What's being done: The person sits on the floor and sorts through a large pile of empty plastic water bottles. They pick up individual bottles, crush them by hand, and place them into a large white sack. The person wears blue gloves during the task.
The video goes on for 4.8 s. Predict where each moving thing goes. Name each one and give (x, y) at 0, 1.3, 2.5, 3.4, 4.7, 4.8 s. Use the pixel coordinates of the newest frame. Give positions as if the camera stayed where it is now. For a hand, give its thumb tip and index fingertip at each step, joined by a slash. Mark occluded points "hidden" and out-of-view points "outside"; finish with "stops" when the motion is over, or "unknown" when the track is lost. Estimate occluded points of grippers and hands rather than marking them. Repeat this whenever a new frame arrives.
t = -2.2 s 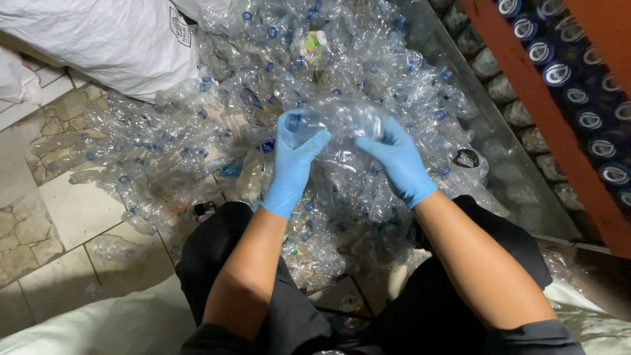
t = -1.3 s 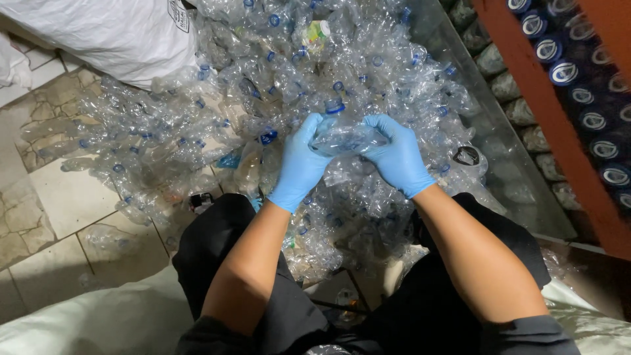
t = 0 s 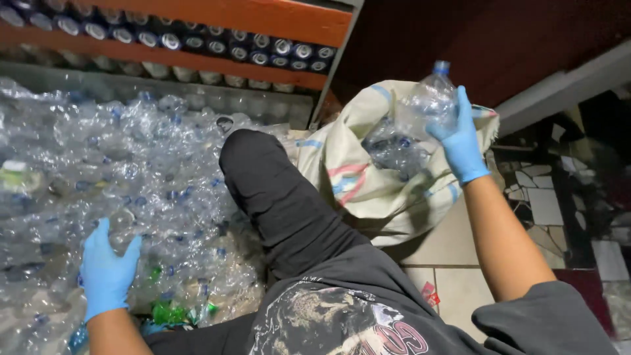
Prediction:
clear plastic bottle with blue neck: hidden hidden hidden (30, 254) (87, 228) (84, 226)
left hand: (137, 239)/(101, 219) (125, 246)/(99, 234) (48, 236)/(31, 227) outside (33, 232)/(50, 202) (56, 209)/(42, 209)
right hand: (428, 126)/(460, 87) (386, 117)/(394, 116) (161, 257)/(168, 246) (97, 258)/(69, 278) (147, 271)/(134, 271) (145, 264)/(138, 260)

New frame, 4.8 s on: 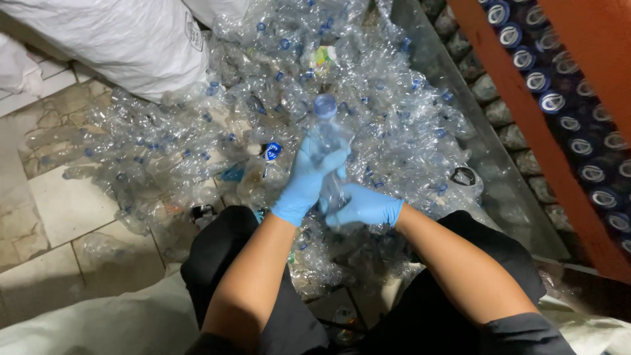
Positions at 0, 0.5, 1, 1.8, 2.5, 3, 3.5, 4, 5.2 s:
clear plastic bottle with blue neck: (330, 160) (317, 158) (313, 163) (311, 140) outside outside hidden hidden hidden
left hand: (349, 150)/(339, 135) (334, 142)/(326, 130) (313, 125)/(321, 124) (306, 114)/(312, 112) (329, 162)/(330, 160) (333, 192)/(338, 181) (330, 173)/(334, 159) (331, 156)/(331, 143) (364, 195)/(365, 189)
right hand: (326, 228)/(323, 217) (315, 207)/(311, 177) (320, 208)/(313, 202) (320, 182)/(336, 173) outside outside (540, 258)/(544, 228) (372, 221)/(402, 214) (390, 189)/(385, 150)

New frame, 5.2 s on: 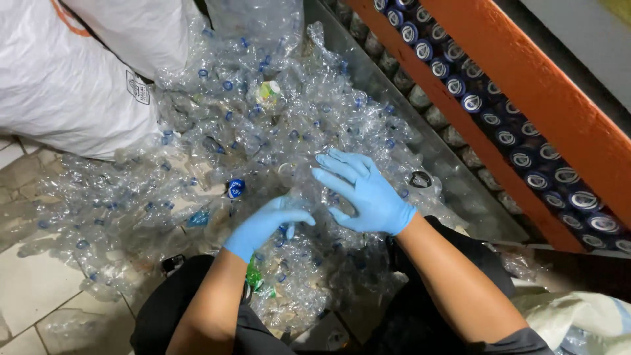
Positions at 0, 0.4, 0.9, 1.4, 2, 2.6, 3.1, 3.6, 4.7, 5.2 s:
small clear plastic bottle: (308, 192) (332, 236) (337, 227) (330, 222) (319, 217) (323, 220) (322, 210) (315, 218) (322, 229) (317, 223)
left hand: (308, 217)/(311, 210) (330, 261)/(339, 267) (348, 248)/(329, 224) (336, 237)/(337, 235) (317, 222)/(333, 236) (337, 242)/(317, 229) (333, 222)/(318, 222) (312, 212)/(326, 230) (332, 251)/(328, 253) (338, 234)/(328, 241)
right hand: (330, 208)/(312, 173) (329, 219)/(326, 216) (351, 232)/(358, 224) (333, 244)/(331, 206) (335, 207)/(323, 182) (341, 219)/(334, 201) (341, 209)/(319, 172) (328, 199)/(318, 190) (337, 227)/(335, 223) (334, 215)/(328, 210)

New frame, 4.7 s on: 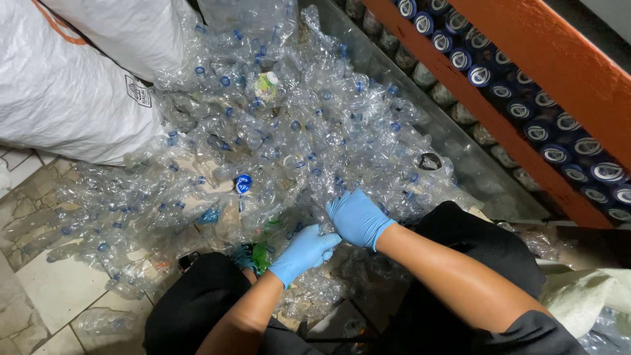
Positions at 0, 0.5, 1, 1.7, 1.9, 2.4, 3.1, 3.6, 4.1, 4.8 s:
small clear plastic bottle: (328, 219) (323, 213) (370, 188) hidden hidden hidden hidden hidden hidden hidden
small clear plastic bottle with blue neck: hidden hidden hidden hidden hidden hidden hidden (342, 197) (326, 221) (318, 190)
left hand: (340, 241)/(336, 243) (344, 224)/(335, 231) (318, 220)/(317, 216) (307, 250)/(296, 237) (306, 259)/(297, 242) (222, 212)/(213, 199) (268, 187)/(265, 175) (320, 192)/(324, 149) (331, 251)/(334, 243) (335, 209)/(327, 206)
right hand: (345, 216)/(342, 212) (340, 205)/(333, 200) (384, 197)/(389, 153) outside outside (484, 211)/(472, 189) (325, 218)/(335, 195) (343, 168)/(327, 159) (332, 234)/(313, 191) (321, 201)/(313, 162)

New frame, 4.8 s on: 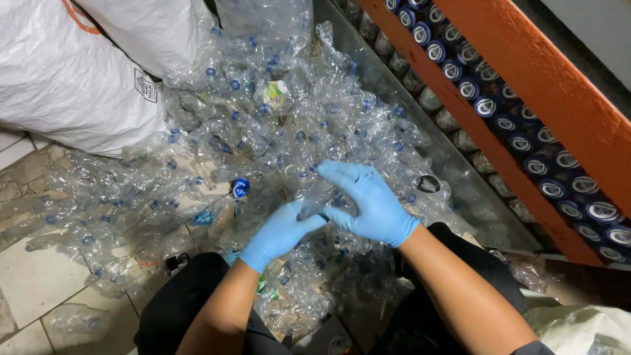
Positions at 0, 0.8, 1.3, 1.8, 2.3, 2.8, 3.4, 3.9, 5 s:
small clear plastic bottle with blue neck: (317, 200) (320, 238) (324, 220) (323, 203) (319, 209) (319, 206) (508, 317) outside hidden
left hand: (334, 221)/(325, 217) (323, 266)/(332, 267) (340, 238)/(335, 237) (348, 217)/(323, 195) (336, 223)/(332, 233) (334, 219)/(330, 217) (337, 284)/(343, 252) (307, 271)/(303, 247) (309, 271)/(301, 247)
right hand: (321, 211)/(317, 172) (332, 237)/(324, 214) (323, 213)/(332, 201) (313, 174)/(332, 181) (314, 190)/(317, 193) (318, 183)/(323, 191) (535, 308)/(546, 291) outside outside

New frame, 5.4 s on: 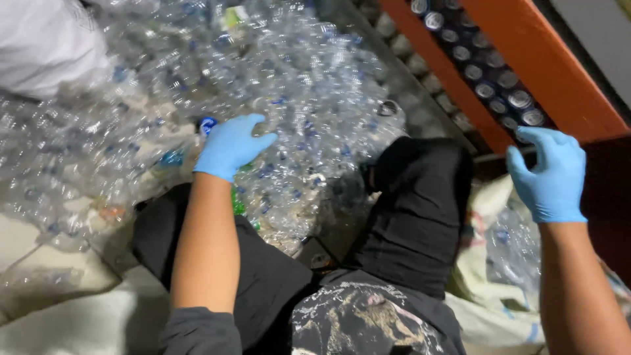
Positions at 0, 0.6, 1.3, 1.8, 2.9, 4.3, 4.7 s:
small crumpled clear plastic bottle: hidden hidden (322, 84) (312, 108) (319, 120) (304, 100) (307, 98)
left hand: (274, 135)/(264, 121) (284, 106)/(276, 103) (312, 105)/(305, 73) (329, 125)/(327, 128) (323, 134)/(319, 123) (305, 120)/(306, 119) (307, 117)/(309, 120)
right hand: (512, 151)/(518, 130) (319, 172)/(333, 150) (334, 51)/(314, 56) (329, 98)/(301, 71) (327, 124)/(328, 119) (311, 89)/(320, 86) (311, 90)/(320, 87)

